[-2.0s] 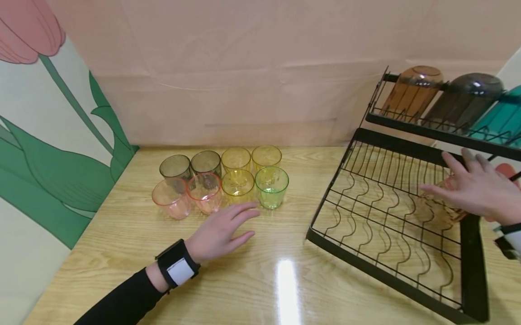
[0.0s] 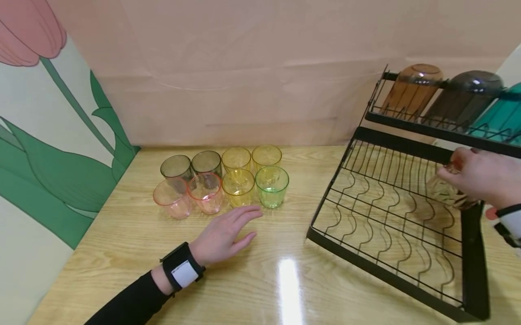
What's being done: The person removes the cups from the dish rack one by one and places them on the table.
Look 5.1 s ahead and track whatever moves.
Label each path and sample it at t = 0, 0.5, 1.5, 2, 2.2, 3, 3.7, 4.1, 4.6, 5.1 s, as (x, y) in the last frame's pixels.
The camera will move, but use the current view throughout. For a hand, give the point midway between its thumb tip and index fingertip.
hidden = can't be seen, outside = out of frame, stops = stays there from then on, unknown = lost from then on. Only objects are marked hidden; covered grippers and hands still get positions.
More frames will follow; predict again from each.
clear pink cup: (452, 185) (436, 181) (347, 195) (320, 200) (315, 200) (277, 210) (218, 241) (189, 237) (173, 236) (172, 237)
left hand: (272, 224) (269, 220) (325, 174) (329, 175) (331, 179) (280, 191) (234, 219) (215, 228) (200, 227) (200, 226)
right hand: (465, 169) (441, 170) (354, 186) (324, 189) (318, 192) (322, 199) (354, 199) (361, 202) stops

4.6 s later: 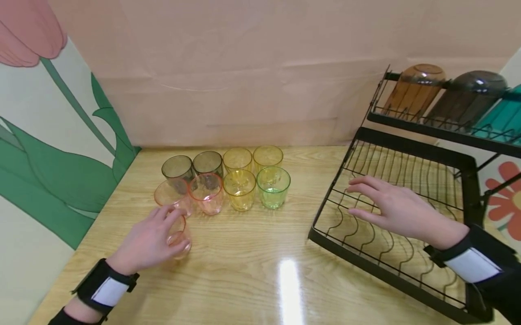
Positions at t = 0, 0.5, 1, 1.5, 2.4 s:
left hand: (202, 228) (201, 227) (201, 224) (205, 218) (263, 206)
right hand: (362, 202) (362, 202) (363, 203) (365, 202) (408, 99)

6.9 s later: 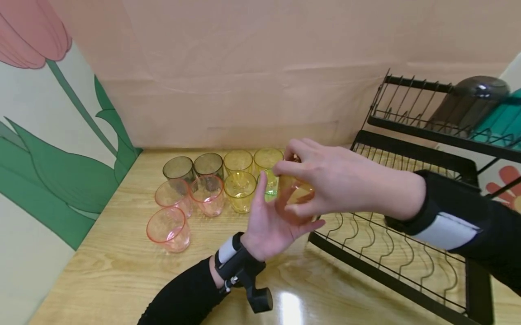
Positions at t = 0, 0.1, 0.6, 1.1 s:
amber cup: (295, 194) (293, 195) (286, 201) (249, 216)
left hand: (299, 173) (300, 175) (290, 184) (253, 196)
right hand: (295, 199) (293, 202) (287, 198) (317, 194)

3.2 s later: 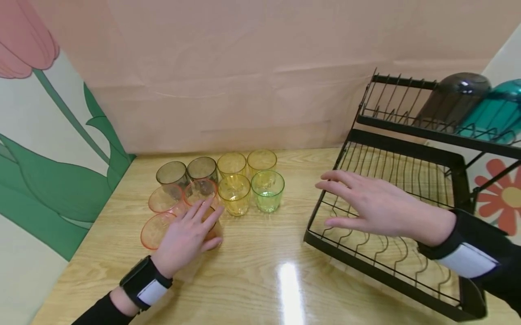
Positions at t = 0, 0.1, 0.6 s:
left hand: (235, 224) (236, 223) (264, 222)
right hand: (335, 202) (338, 197) (399, 105)

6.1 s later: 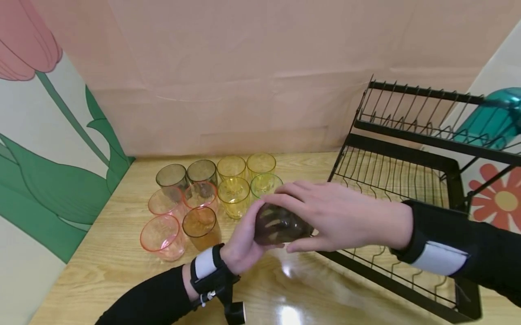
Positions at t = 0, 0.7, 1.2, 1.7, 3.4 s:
dark smoky gray cup: hidden (258, 232) (243, 227) (240, 225) (233, 218)

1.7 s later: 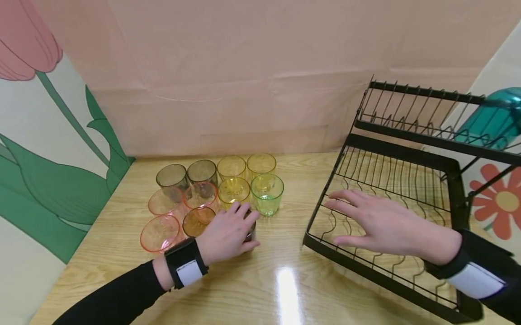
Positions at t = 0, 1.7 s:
left hand: (272, 231) (284, 227)
right hand: (342, 221) (507, 69)

